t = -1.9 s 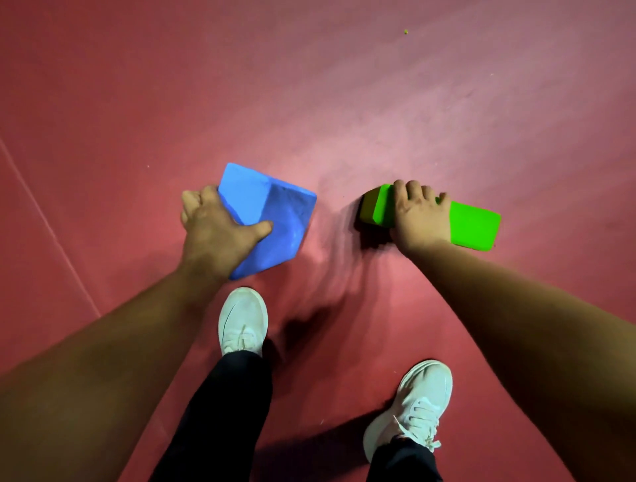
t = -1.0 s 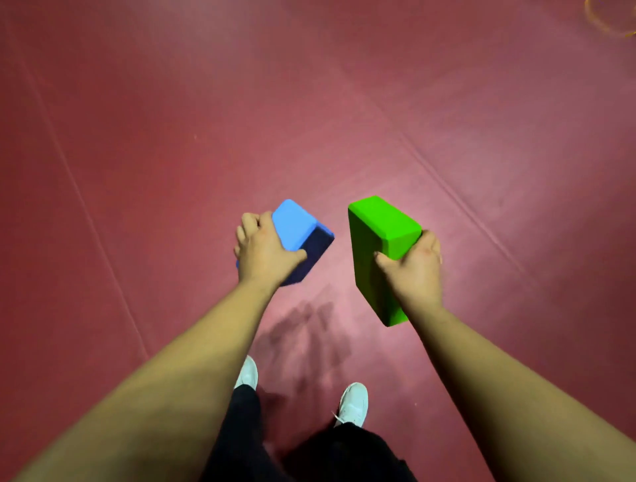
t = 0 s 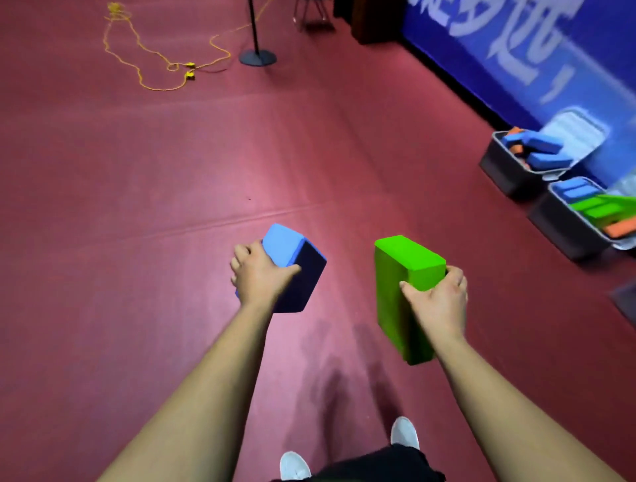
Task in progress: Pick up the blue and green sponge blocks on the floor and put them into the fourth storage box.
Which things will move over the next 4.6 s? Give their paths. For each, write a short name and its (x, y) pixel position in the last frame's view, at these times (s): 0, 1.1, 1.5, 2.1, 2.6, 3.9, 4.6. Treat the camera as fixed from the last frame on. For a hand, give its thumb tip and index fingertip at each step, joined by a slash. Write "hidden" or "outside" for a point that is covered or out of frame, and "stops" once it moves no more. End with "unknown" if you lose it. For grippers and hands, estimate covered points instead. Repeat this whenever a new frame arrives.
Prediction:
blue sponge block: (288, 266) outside outside outside outside outside outside
green sponge block: (407, 295) outside outside outside outside outside outside
left hand: (295, 267)/(265, 249) outside outside outside outside outside outside
right hand: (403, 284)/(444, 273) outside outside outside outside outside outside

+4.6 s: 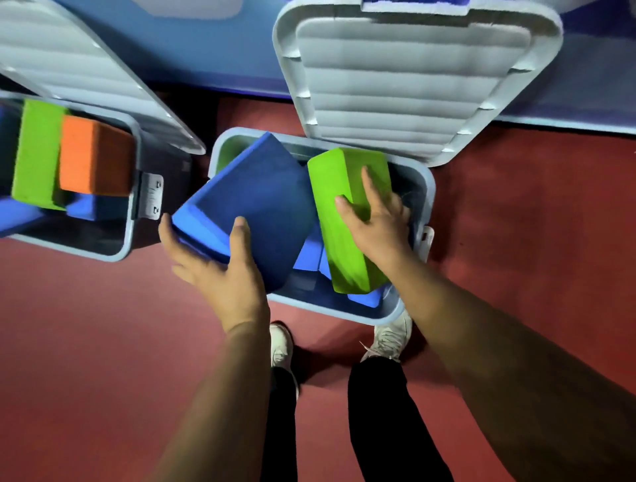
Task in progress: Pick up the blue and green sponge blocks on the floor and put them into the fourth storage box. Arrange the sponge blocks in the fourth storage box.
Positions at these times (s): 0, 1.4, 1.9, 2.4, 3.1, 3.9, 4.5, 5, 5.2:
blue sponge block: (248, 211) (347, 209) stops
green sponge block: (350, 219) (323, 276) stops
green sponge block: (262, 212) (262, 212) (262, 212) (261, 211) (225, 215) (208, 204) (130, 205) (149, 219) (149, 218)
green sponge block: hidden hidden hidden hidden (179, 293) (179, 293) (206, 253) (227, 237) (210, 249)
blue sponge block: hidden hidden hidden hidden (243, 271) (253, 258) stops
left hand: (240, 223)/(170, 215) (215, 206)/(215, 191) (220, 249)/(222, 244) (255, 230)/(250, 221) (224, 240)/(210, 205) (199, 204)/(186, 175) (104, 228)/(82, 199) (129, 234)/(108, 203) (129, 234)/(106, 200)
right hand: (338, 199)/(363, 169) (288, 235)/(324, 218) (252, 268)/(266, 261) (253, 265)/(269, 239) (237, 240)/(234, 221) (245, 255)/(260, 224) (246, 239)/(258, 206) (252, 232)/(247, 206) (252, 232)/(237, 207)

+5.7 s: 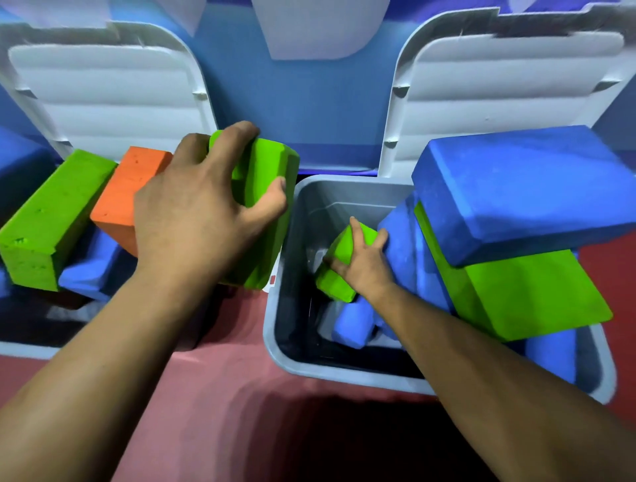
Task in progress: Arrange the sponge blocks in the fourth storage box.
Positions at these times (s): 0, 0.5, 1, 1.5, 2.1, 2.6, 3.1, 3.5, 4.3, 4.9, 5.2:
green sponge block: (256, 209) (280, 180) (364, 175) (388, 183) (385, 189) (364, 209) (349, 206) (351, 209) (351, 208) (356, 200) (351, 198)
green sponge block: (346, 261) (332, 248) (327, 247) (339, 243) (326, 233) (324, 237) (324, 249) (326, 268) stops
blue sponge block: (357, 318) (357, 318) (357, 318) (357, 318) (357, 318) (357, 318) (357, 318) (354, 306) (352, 311) (348, 319) (341, 322)
left hand: (279, 178)/(250, 127) (314, 132)/(277, 80) (367, 111)/(354, 106) (331, 261)/(324, 242) (345, 257)/(322, 231) (331, 269)/(316, 242) (350, 234)/(333, 213) (339, 235)/(351, 183) (357, 215)/(342, 192) (362, 212)/(345, 186) (346, 202)/(330, 182)
right hand: (324, 259)/(351, 218) (342, 204)/(348, 196) (337, 204)/(366, 164) (368, 188)/(425, 130) (375, 191)/(426, 139) (359, 181)/(389, 163) (348, 208)/(376, 190) (333, 320)/(364, 297) (335, 322)/(338, 302) (339, 295)/(346, 287) (345, 286)/(342, 286)

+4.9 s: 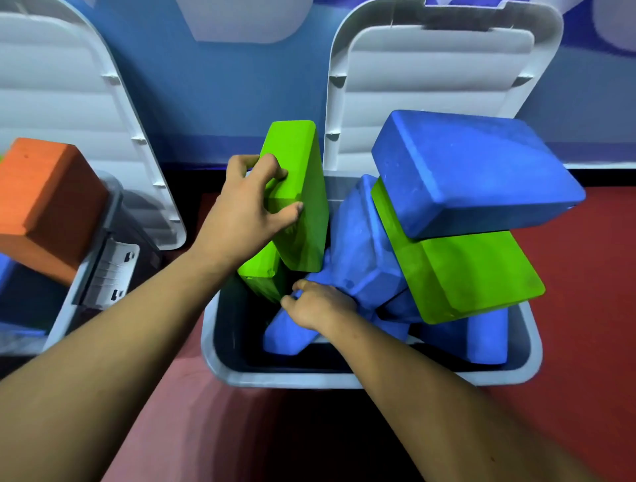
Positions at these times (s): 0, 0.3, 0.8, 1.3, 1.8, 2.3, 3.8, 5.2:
green sponge block: (296, 194) (285, 195) (290, 192) (296, 189) (287, 198) (290, 232) (293, 248) (290, 235)
green sponge block: (263, 270) (263, 270) (263, 270) (263, 270) (263, 270) (264, 247) (258, 238) (263, 240)
blue sponge block: (296, 320) (287, 324) (286, 323) (281, 309) (296, 334) (296, 334) (296, 334) (288, 323)
blue sponge block: (360, 244) (360, 244) (360, 244) (360, 244) (343, 237) (331, 253) (336, 215) (328, 212)
left hand: (301, 206)/(281, 179) (283, 196)/(264, 175) (285, 199)/(264, 178) (303, 211)/(285, 185) (309, 218)/(293, 205) (259, 256)/(263, 237) (292, 266)/(295, 237) (266, 274)/(283, 230)
right hand: (286, 296)/(295, 286) (292, 285)/(290, 286) (322, 322)/(293, 268) (317, 323)/(299, 271) (332, 220)/(344, 225) (296, 232)/(301, 211) (311, 182)/(367, 153) (284, 349)/(297, 303)

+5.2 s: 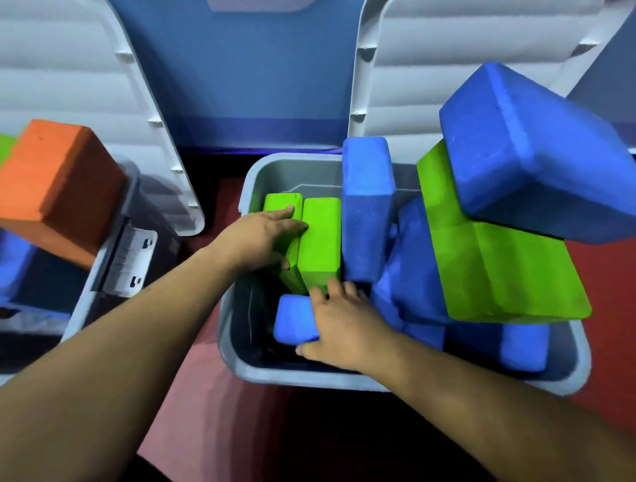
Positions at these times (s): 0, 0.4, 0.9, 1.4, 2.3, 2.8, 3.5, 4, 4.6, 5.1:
green sponge block: (283, 231) (275, 219) (269, 210) (240, 231) (240, 231) (277, 216) (285, 211) (294, 208) stops
blue sponge block: (308, 320) (301, 299) (294, 293) (277, 299) (255, 297) (275, 306) (272, 293) (276, 303) (287, 305) (284, 305)
blue sponge block: (367, 209) (367, 209) (367, 209) (367, 209) (367, 209) (367, 209) (367, 209) (367, 209) (375, 198) (370, 212)
left hand: (285, 265)/(303, 219) (274, 244)/(301, 219) (276, 226)/(289, 209) (237, 240)/(250, 195) (255, 192)/(272, 209) (290, 206)/(291, 201) (302, 211)/(294, 197) (313, 273)/(293, 229) (313, 281)/(301, 231) (302, 281)/(305, 234)
right hand: (303, 345)/(316, 297) (301, 314)/(306, 241) (278, 286)/(283, 203) (261, 293)/(291, 189) (227, 285)/(281, 205) (259, 297)/(293, 232) (252, 279)/(293, 265) (324, 275)/(344, 265) (345, 230)/(394, 206) (346, 179)/(384, 147)

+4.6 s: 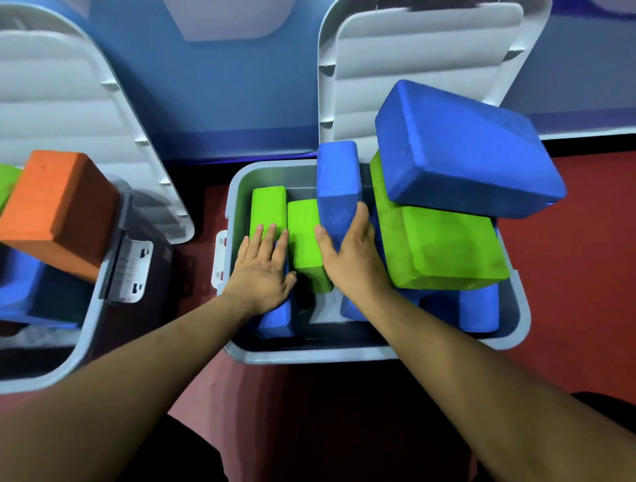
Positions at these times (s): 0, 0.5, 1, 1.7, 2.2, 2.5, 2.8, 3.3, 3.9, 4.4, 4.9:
green sponge block: (306, 241) (306, 241) (306, 241) (304, 240) (315, 202) (316, 217) stops
blue sponge block: (339, 199) (336, 211) (331, 215) (339, 280) (328, 271) (313, 271) (312, 281) (324, 290) (322, 293) (332, 301) (332, 301)
left hand: (295, 273)/(283, 230) (287, 274)/(287, 233) (280, 268)/(280, 230) (306, 235)/(312, 226) (303, 212)/(304, 206) (296, 217)/(306, 215) (304, 222)/(317, 218) (292, 230)/(297, 205) (311, 237)/(326, 220) (345, 202)/(342, 210) (481, 148)/(433, 165)
right hand: (319, 227)/(360, 203) (317, 183)/(347, 153) (328, 192)/(347, 163) (347, 210)/(359, 192) (318, 270)/(333, 237) (286, 297)/(319, 263) (296, 263)/(343, 241) (325, 269)/(357, 254) (316, 272)/(340, 266) (364, 288)/(374, 283) (567, 179)/(560, 201)

